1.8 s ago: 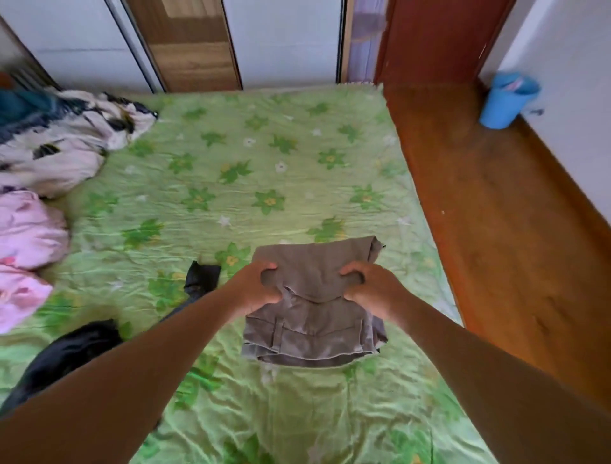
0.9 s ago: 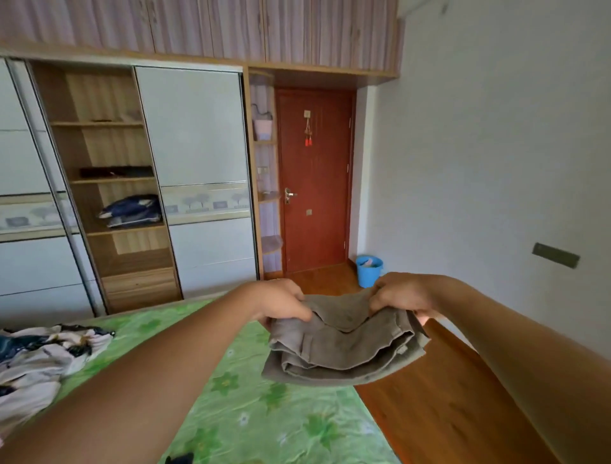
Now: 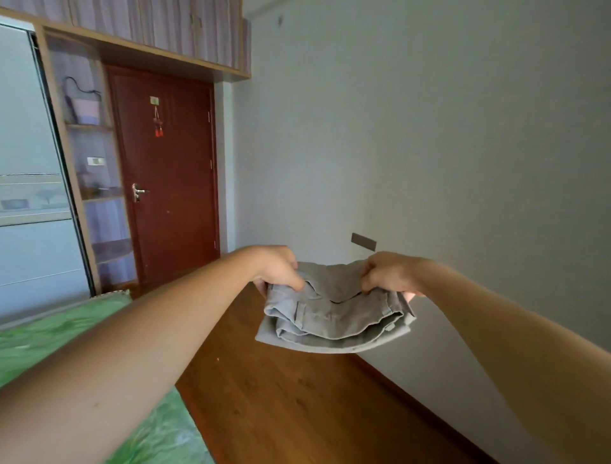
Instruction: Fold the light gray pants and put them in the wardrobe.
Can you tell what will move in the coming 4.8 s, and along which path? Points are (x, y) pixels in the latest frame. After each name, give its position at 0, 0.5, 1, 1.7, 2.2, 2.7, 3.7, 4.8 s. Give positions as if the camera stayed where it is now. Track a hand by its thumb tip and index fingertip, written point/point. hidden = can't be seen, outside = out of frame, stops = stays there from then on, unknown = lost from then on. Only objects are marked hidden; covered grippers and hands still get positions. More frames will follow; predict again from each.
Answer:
light gray pants: (334, 306) (368, 282) (330, 234) (266, 203) (227, 192) (173, 183) (96, 180) outside
left hand: (297, 289)/(298, 278) (343, 266)/(340, 256) (313, 225)/(306, 225) (255, 198)/(246, 198) (216, 187)/(208, 190) (161, 178)/(152, 181) (87, 178)/(77, 180) outside
right hand: (360, 287)/(360, 286) (391, 270)/(390, 269) (346, 223)/(347, 225) (278, 194)/(277, 194) (235, 183)/(230, 183) (180, 175)/(175, 175) (100, 171)/(94, 172) outside

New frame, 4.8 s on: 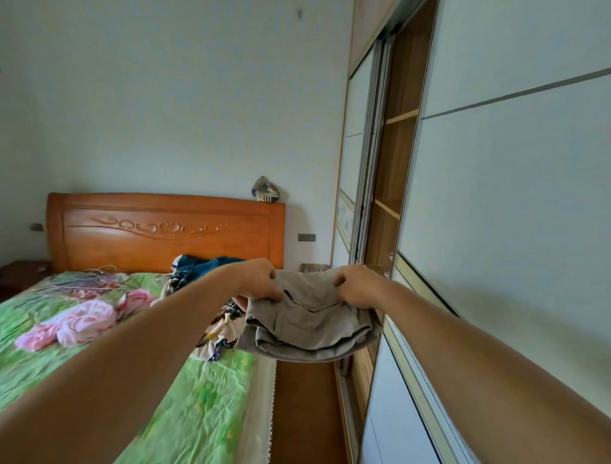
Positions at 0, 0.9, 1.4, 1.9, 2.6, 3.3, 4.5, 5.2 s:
light gray pants: (308, 315) (314, 220) (347, 196) (393, 203) (450, 200) (481, 212) (471, 206) (442, 195)
left hand: (282, 297)/(273, 294) (300, 210)/(295, 209) (339, 187)/(337, 186) (386, 194)/(392, 189) (443, 188)/(455, 185) (476, 200)/(483, 202) (457, 200)/(463, 203) (417, 199)/(422, 202)
right hand: (338, 292)/(330, 288) (332, 208)/(327, 209) (365, 186)/(362, 188) (414, 194)/(422, 194) (467, 191)/(470, 194) (496, 204)/(513, 198) (474, 206)/(485, 213) (415, 202)/(425, 206)

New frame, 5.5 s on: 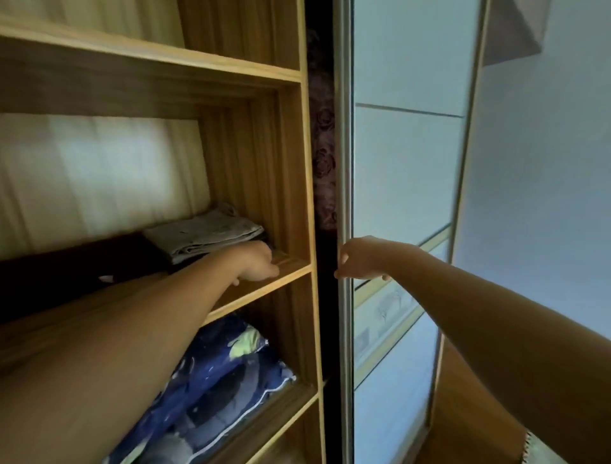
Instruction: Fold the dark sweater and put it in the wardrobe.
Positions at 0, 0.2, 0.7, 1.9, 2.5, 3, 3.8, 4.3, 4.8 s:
left hand: (278, 268)/(269, 263) (352, 278)/(341, 272) (476, 290)/(465, 285) (565, 242)/(553, 242) outside/(610, 227) outside outside outside unknown
right hand: (335, 271)/(345, 266) (415, 287)/(429, 283) (575, 320)/(592, 317) outside outside outside outside outside unknown

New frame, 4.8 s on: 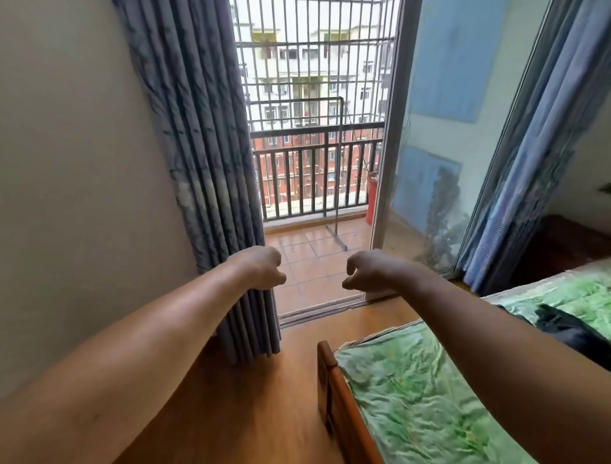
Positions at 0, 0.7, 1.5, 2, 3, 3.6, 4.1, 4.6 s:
dark knit sweater: (571, 332) (571, 332) (571, 332) (571, 332) (571, 332) (571, 332) (573, 335) outside
left hand: (283, 275)/(276, 270) (334, 187)/(333, 183) (396, 175)/(399, 175) (501, 193)/(509, 193) (610, 287)/outside (553, 340)/(570, 356) (568, 345)/(583, 353) outside
right hand: (341, 284)/(350, 279) (364, 198)/(370, 199) (413, 185)/(419, 189) (519, 209)/(525, 216) (608, 295)/outside (559, 353)/(566, 366) (559, 357)/(562, 356) outside

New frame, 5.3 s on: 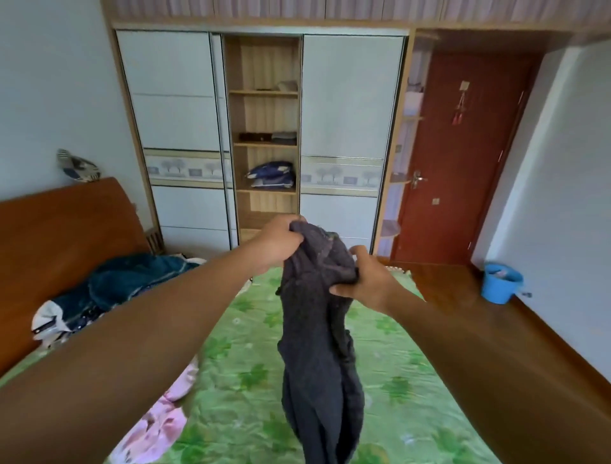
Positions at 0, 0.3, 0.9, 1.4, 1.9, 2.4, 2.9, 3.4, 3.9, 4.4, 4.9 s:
dark knit sweater: (320, 344) (327, 320) (334, 322) (325, 369) (324, 378) (332, 268) (323, 382) outside outside outside outside
left hand: (296, 238)/(311, 239) (300, 216)/(315, 219) (284, 216)/(286, 219) (283, 275)/(283, 269) (268, 291)/(267, 286) (271, 207)/(275, 201) (271, 404)/(276, 398) outside outside outside outside
right hand: (330, 291)/(344, 260) (363, 283)/(358, 286) (428, 234)/(418, 230) (394, 304)/(395, 299) (390, 298)/(396, 299) (374, 206)/(393, 208) (358, 393)/(361, 386) outside outside outside outside

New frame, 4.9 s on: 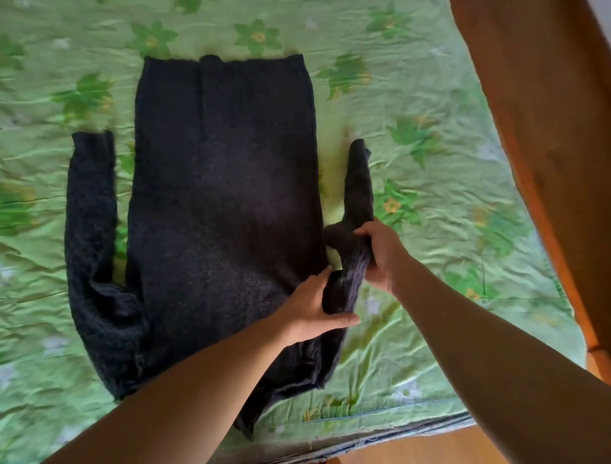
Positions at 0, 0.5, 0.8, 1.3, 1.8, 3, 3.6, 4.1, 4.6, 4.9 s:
dark knit sweater: (229, 230) (224, 239) (234, 232) (232, 214) (233, 213) (222, 240) (197, 244) (198, 246) (226, 236) (217, 222)
left hand: (359, 315)/(343, 273) (243, 281)/(237, 274) (230, 237)/(229, 224) (191, 189)/(189, 174) (204, 191)/(204, 169) (142, 247)/(133, 229) (105, 309)/(90, 300) (157, 317)/(160, 278) (173, 252)/(173, 240) (161, 195)/(156, 181)
right hand: (354, 238)/(347, 222) (259, 228)/(268, 217) (276, 195)/(291, 168) (219, 183)/(240, 177) (243, 243)/(253, 241) (249, 241)/(253, 214) (63, 257)/(67, 239) (164, 222)/(156, 186) (195, 216)/(187, 195) (191, 140)/(183, 133)

